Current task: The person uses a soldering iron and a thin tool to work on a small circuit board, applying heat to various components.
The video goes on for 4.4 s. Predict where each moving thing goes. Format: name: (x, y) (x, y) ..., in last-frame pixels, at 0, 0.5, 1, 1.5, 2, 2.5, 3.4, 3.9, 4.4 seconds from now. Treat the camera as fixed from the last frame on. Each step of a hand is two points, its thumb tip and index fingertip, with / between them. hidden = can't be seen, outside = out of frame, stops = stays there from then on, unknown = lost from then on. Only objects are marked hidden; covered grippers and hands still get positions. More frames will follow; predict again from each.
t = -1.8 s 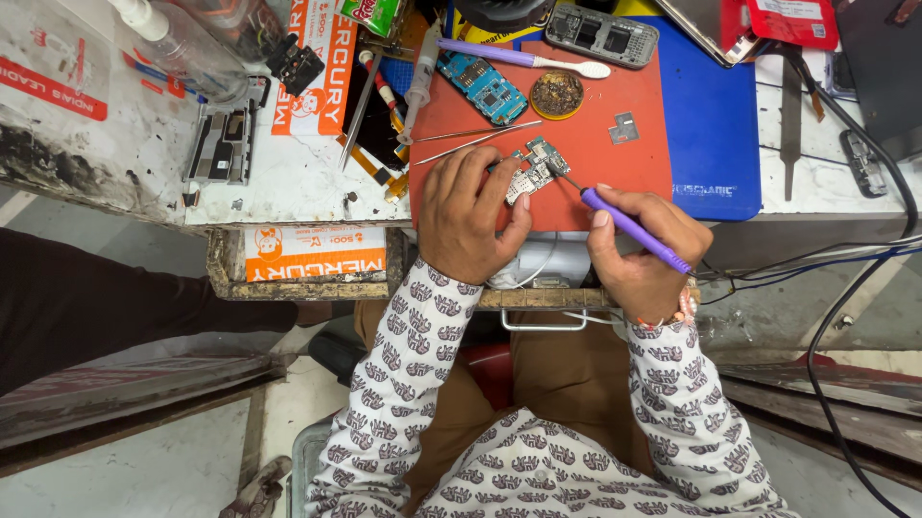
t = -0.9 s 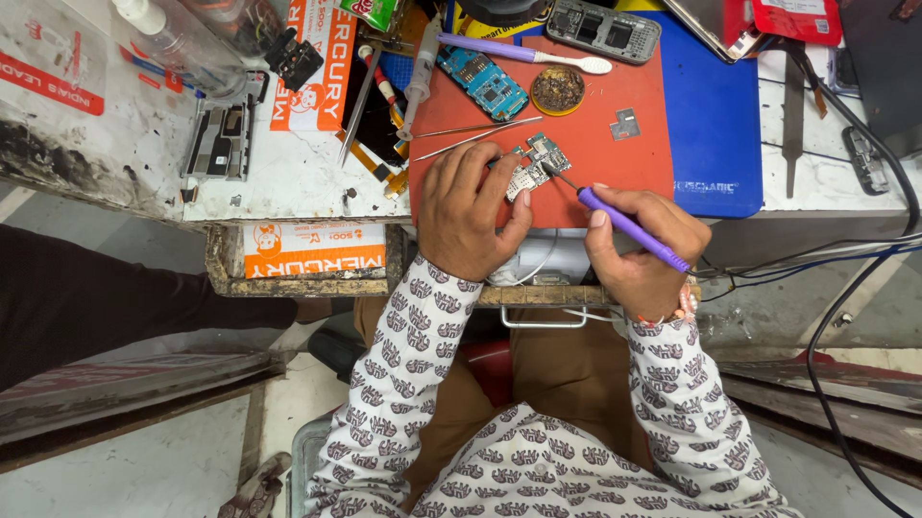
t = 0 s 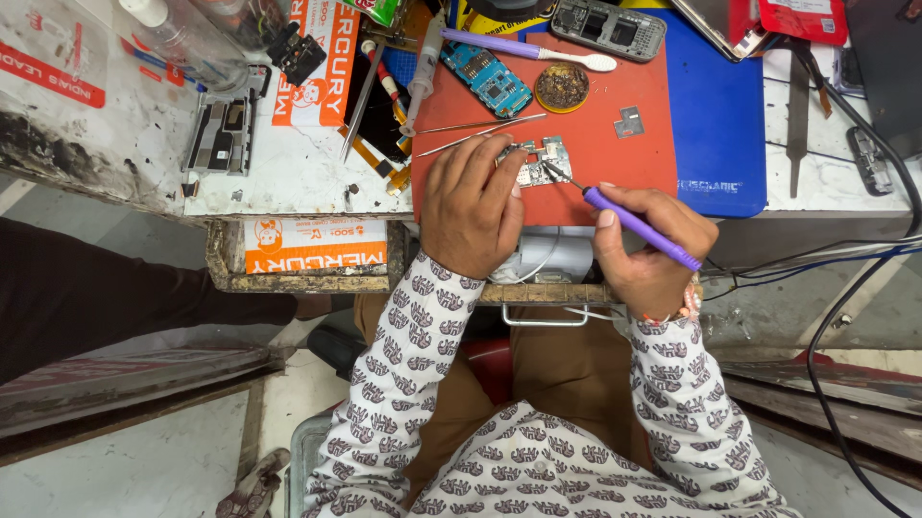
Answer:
left hand: (514, 190)/(519, 149) (498, 188)/(515, 131) (498, 192)/(513, 135) stops

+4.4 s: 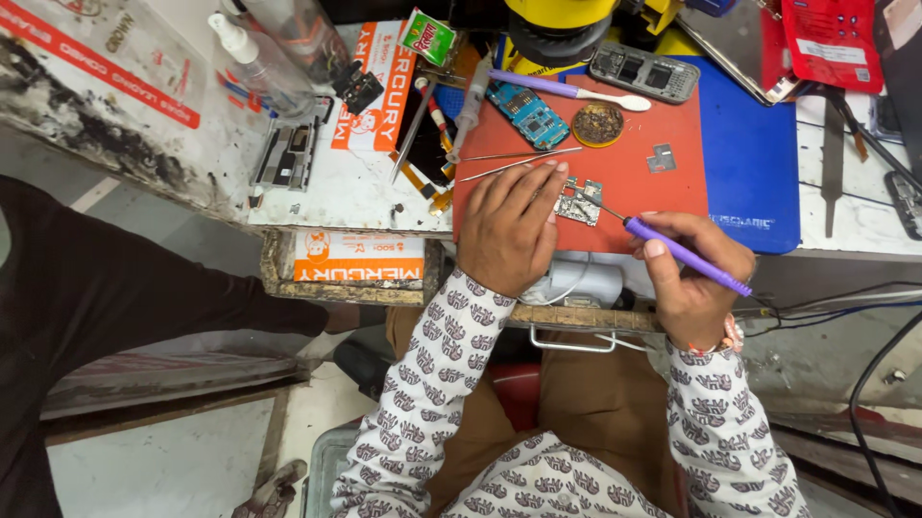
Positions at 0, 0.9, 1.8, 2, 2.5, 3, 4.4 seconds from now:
purple-handled soldering iron: (663, 243) (727, 202) (700, 229) (694, 248) (672, 239) (653, 242) (649, 246)
small silver circuit board: (569, 199) (612, 153) (595, 178) (595, 187) (588, 173) stops
left hand: (547, 214)/(561, 163) (593, 175)/(592, 133) (577, 202)/(581, 149) (575, 212)/(580, 158) (569, 205)/(576, 142) stops
right hand: (654, 233)/(651, 218) (714, 199)/(699, 169) (681, 219)/(682, 198) (676, 237)/(673, 216) (659, 235)/(662, 206) (643, 235)/(645, 210) (637, 241)/(638, 212)

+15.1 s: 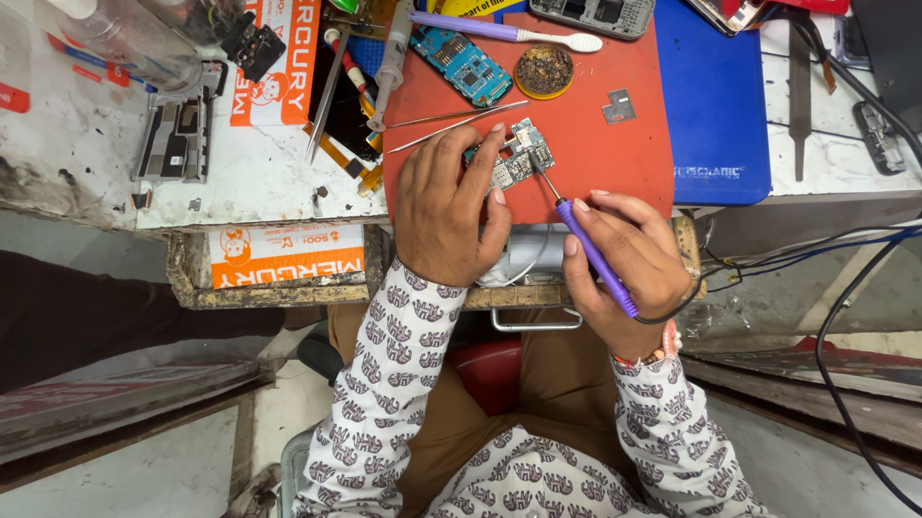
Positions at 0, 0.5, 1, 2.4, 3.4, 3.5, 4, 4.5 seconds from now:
purple-handled soldering iron: (583, 236) (583, 238) (603, 241) (668, 182) (645, 157) (639, 156) (646, 168) (643, 169)
left hand: (494, 196)/(497, 124) (493, 197)/(496, 125) (486, 191)/(489, 128) (503, 188)/(503, 138) (493, 195)/(498, 152) (490, 195)/(495, 152) stops
right hand: (575, 230)/(578, 201) (575, 232)/(576, 204) (592, 232)/(596, 200) (663, 195)/(641, 179) (620, 168)/(612, 154) (621, 159)/(609, 144) (607, 179)/(605, 162) (605, 175)/(608, 166)

